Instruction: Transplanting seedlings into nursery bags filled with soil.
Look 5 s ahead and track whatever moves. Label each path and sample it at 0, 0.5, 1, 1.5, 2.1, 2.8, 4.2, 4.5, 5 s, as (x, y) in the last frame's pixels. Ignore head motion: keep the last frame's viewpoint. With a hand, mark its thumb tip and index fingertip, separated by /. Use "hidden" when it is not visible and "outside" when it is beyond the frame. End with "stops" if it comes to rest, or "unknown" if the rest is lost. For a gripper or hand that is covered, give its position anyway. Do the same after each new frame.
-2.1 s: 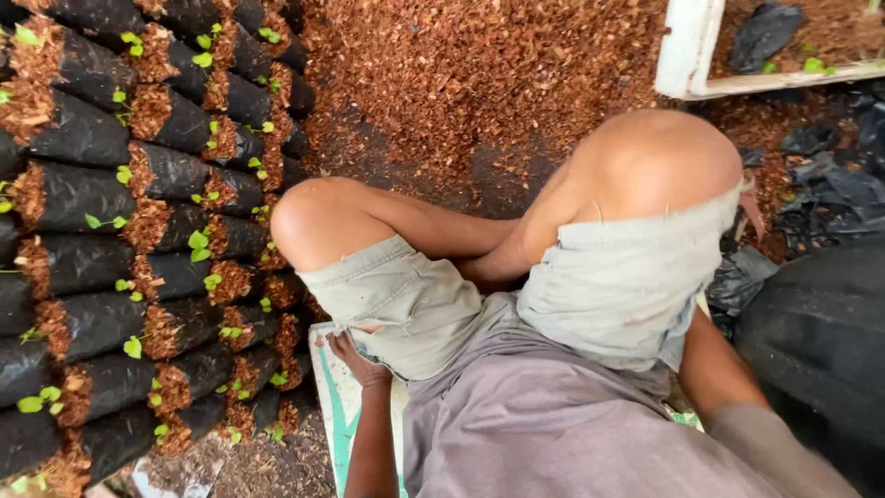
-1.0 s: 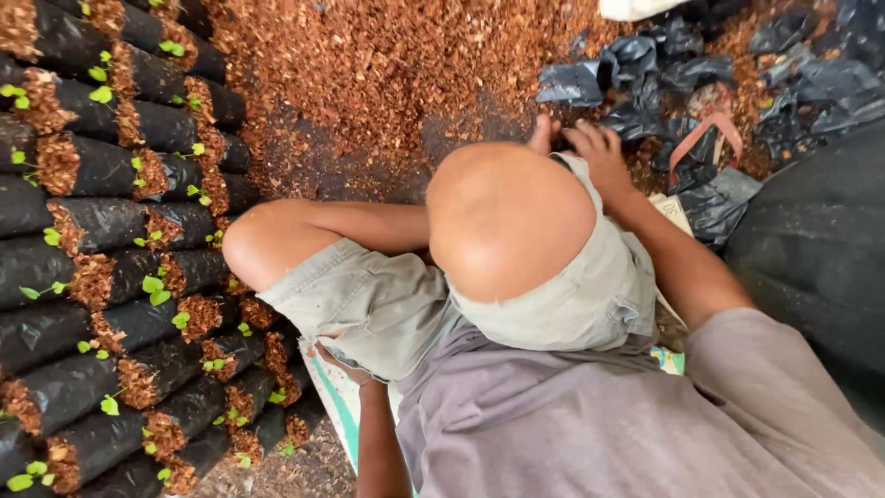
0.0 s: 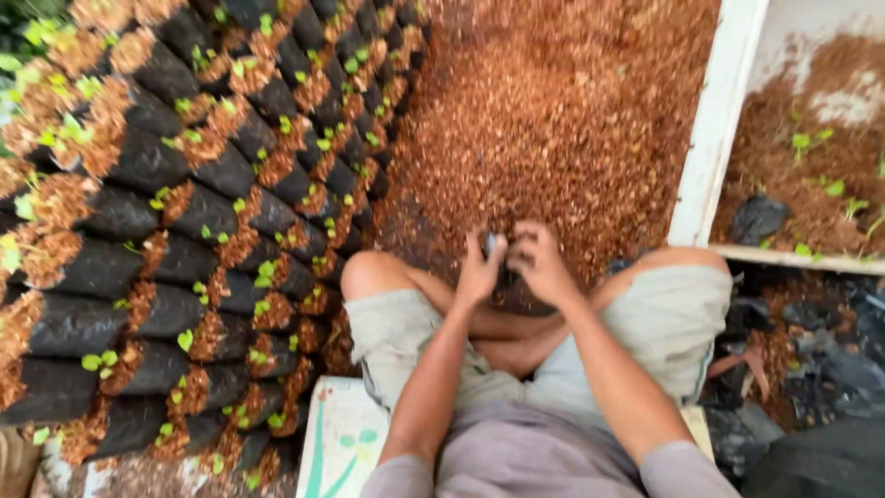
black plastic nursery bag: (498, 257) (494, 260) (516, 251) (507, 256) (505, 258) (522, 277) (507, 255) (505, 250) (516, 252)
left hand: (502, 241)/(483, 226) (486, 268)/(483, 254) (495, 272)/(493, 246) (480, 266)/(477, 248) (479, 267)/(476, 255) (496, 275)/(502, 263) (482, 224)/(476, 189) (491, 213)/(467, 188) (518, 217)/(498, 217)
right hand: (508, 259)/(512, 256) (504, 277)/(510, 274) (527, 252)/(544, 242) (525, 261)/(537, 248) (521, 264)/(536, 263) (538, 271)/(534, 263) (520, 254)/(513, 238) (518, 252)/(514, 236) (513, 267)/(514, 252)

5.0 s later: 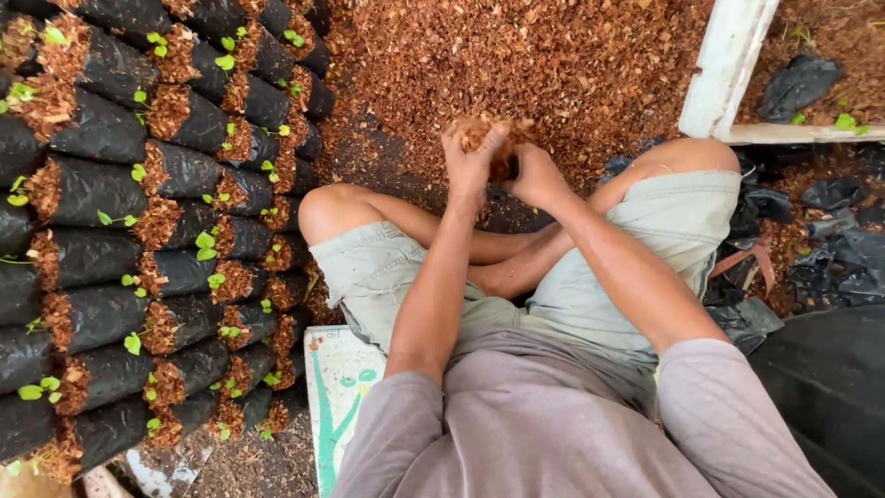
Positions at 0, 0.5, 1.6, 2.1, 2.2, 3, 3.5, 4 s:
black plastic nursery bag: (503, 166) (505, 172) (508, 169) (503, 182) stops
left hand: (502, 125)/(478, 124) (502, 176)/(506, 176) (509, 140)/(482, 118) (499, 164)/(476, 135) (503, 174)/(478, 142) (503, 203)/(508, 204) (506, 203)/(512, 195) (495, 205)/(500, 208)
right hand: (501, 186)/(501, 165) (513, 179)/(501, 157) (515, 180)/(511, 166) (512, 189)/(509, 159) (513, 190)/(510, 157) (524, 181)/(536, 186) (526, 177)/(531, 190) (541, 135)/(552, 138)

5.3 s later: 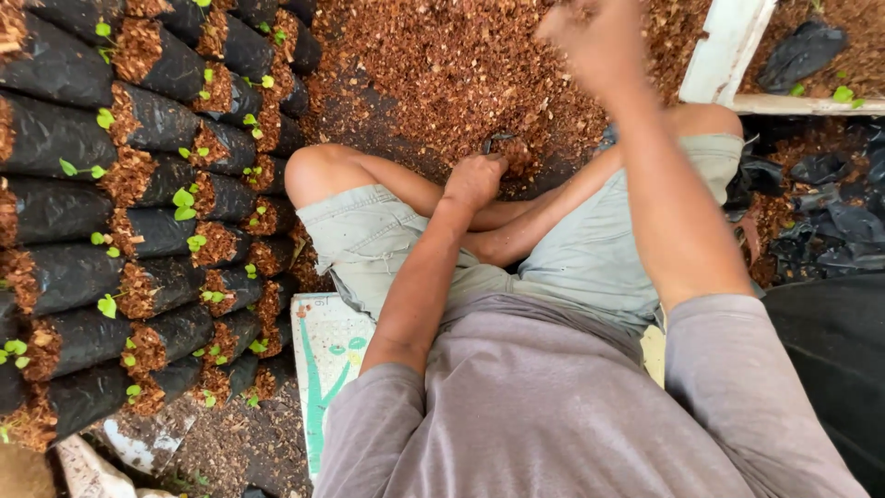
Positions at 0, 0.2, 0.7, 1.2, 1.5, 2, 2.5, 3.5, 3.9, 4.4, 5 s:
left hand: (492, 170)/(502, 171) (485, 162)/(494, 162) (505, 176)/(511, 157) (475, 142)/(471, 85) (467, 129)/(491, 117) (519, 141)/(514, 108) (496, 147)/(510, 129) (464, 152)/(475, 144) (505, 163)/(512, 118) (397, 158)/(355, 120) (279, 263)/(247, 260)

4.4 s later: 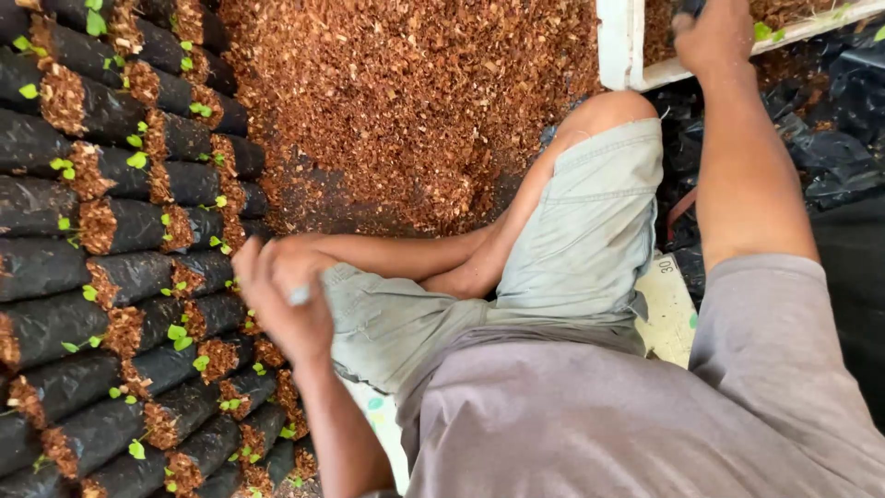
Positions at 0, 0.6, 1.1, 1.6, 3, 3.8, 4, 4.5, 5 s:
bunch of green seedlings: hidden hidden hidden (466, 57) (411, 146) (423, 140) (435, 129) (492, 78) (492, 78)
small green seedling: hidden hidden hidden hidden hidden (393, 180) (385, 180) (356, 189) (357, 190)
left hand: (319, 266)/(272, 245) (269, 369)/(240, 375) (257, 377)/(239, 387) (397, 170)/(377, 149) (417, 174)/(413, 172) (407, 185)/(410, 187) (399, 184)/(403, 185) (371, 188)/(372, 189) (375, 192)/(368, 194)
right hand: (681, 14)/outside (716, 32)/(725, 31) (637, 15)/outside (458, 102)/(458, 50) (425, 179)/(418, 160) (409, 172)/(406, 178) (421, 157)/(415, 160) (433, 147)/(431, 128) (394, 168)/(394, 159)

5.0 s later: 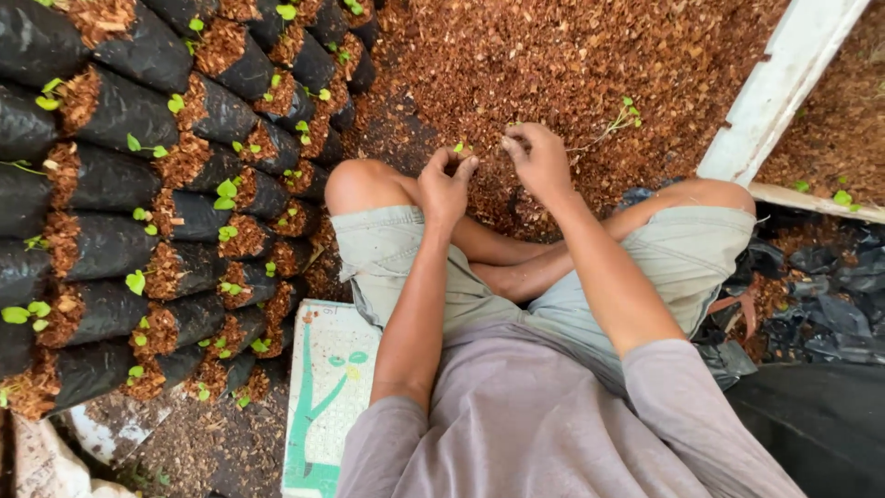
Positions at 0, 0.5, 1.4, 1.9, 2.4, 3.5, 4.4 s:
small green seedling: (460, 149) (505, 151) (495, 163) (503, 176) (505, 164) (520, 174) (515, 169)
left hand: (475, 160)/(467, 158) (506, 162)/(497, 157) (498, 177)/(483, 161) (502, 188)/(503, 182) (500, 170)/(495, 169) (515, 174)/(516, 167) (505, 171)/(508, 164)
right hand: (504, 147)/(508, 139) (521, 161)/(538, 146) (501, 187)/(513, 161) (511, 190)/(513, 162) (520, 163)/(512, 164) (531, 170)/(530, 164) (527, 190)/(531, 181)

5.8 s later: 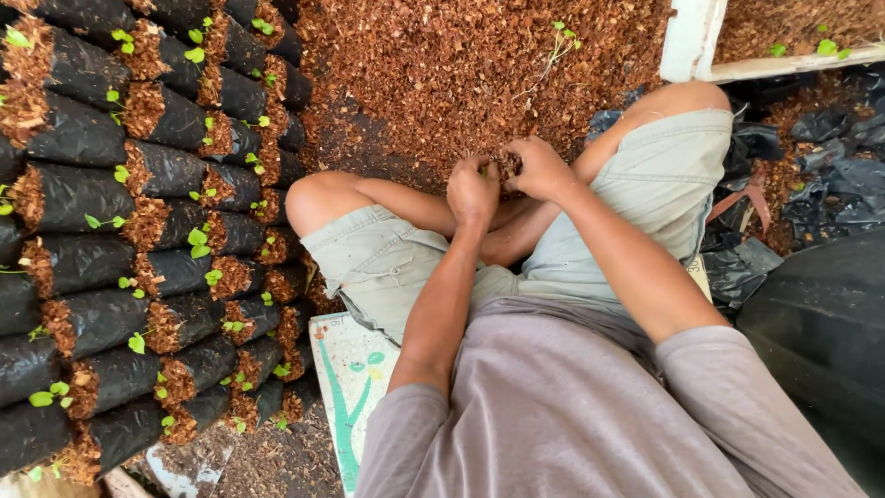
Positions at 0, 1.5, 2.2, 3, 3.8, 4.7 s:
left hand: (491, 167)/(487, 163) (506, 173)/(501, 161) (496, 169)/(495, 160) (471, 172)/(473, 171) (506, 179)/(481, 136) unknown
right hand: (507, 185)/(506, 151) (525, 137)/(513, 136) (509, 150)/(492, 136) (501, 157)/(499, 152) (518, 152)/(517, 128) unknown

